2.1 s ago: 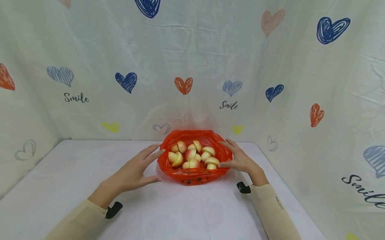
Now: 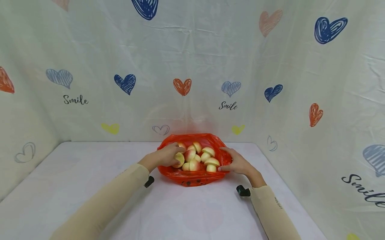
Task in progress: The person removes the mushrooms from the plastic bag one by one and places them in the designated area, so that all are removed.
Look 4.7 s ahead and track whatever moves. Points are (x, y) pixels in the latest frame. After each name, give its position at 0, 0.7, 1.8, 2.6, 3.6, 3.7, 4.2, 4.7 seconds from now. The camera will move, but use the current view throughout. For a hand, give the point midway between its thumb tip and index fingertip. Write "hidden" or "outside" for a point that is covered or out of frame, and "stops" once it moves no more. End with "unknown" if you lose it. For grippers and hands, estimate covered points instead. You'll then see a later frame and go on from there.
cream toy mushroom: (179, 160) (179, 161) (180, 158) (151, 150) (143, 152) stops
left hand: (181, 159) (178, 163) (182, 160) (151, 151) (144, 153) (145, 153) (145, 156) (144, 157)

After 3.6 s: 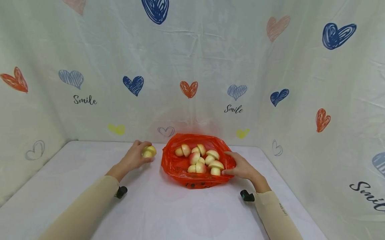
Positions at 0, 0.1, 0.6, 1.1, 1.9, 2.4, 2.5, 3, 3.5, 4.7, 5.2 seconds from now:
left hand: (149, 153) (150, 154) (151, 156) (150, 157) (148, 156) (161, 159) (165, 161) (186, 169) (198, 168) (202, 171) (203, 171)

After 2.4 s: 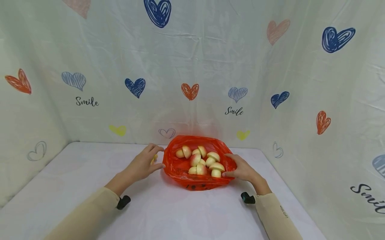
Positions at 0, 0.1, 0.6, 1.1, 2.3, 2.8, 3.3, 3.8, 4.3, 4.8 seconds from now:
cream toy mushroom: (198, 170) (198, 170) (198, 170) (198, 170) (201, 171) (202, 171) (201, 170) (201, 167) (200, 162) (192, 163)
left hand: (162, 161) (166, 163) (187, 171) (199, 170) (203, 173) (204, 172) (203, 172) (203, 168) (201, 164) (193, 164)

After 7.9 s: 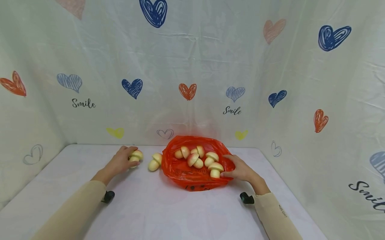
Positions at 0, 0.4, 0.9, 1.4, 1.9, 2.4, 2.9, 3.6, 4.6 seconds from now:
left hand: (135, 156) (135, 157) (132, 156) (129, 158) (148, 160) (175, 161) (190, 158) (197, 158) (196, 160)

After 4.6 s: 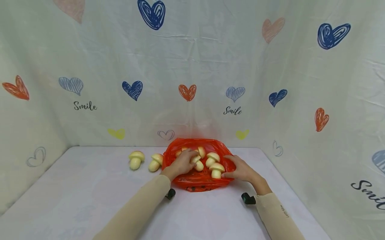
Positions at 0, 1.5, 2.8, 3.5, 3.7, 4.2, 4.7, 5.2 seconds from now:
cream toy mushroom: (197, 162) (197, 163) (193, 164) (177, 168) (169, 165) (144, 159) (127, 156) (119, 156)
left hand: (196, 161) (198, 165) (196, 166) (179, 169) (171, 166) (145, 160) (128, 157) (119, 157)

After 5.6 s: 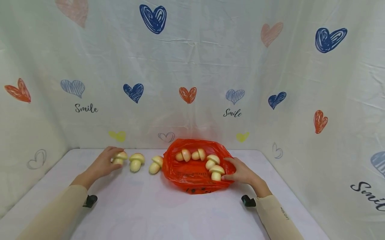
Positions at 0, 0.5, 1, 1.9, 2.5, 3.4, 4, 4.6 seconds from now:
left hand: (118, 159) (121, 161) (121, 160) (116, 161) (134, 165) (176, 174) (193, 171) (192, 160)

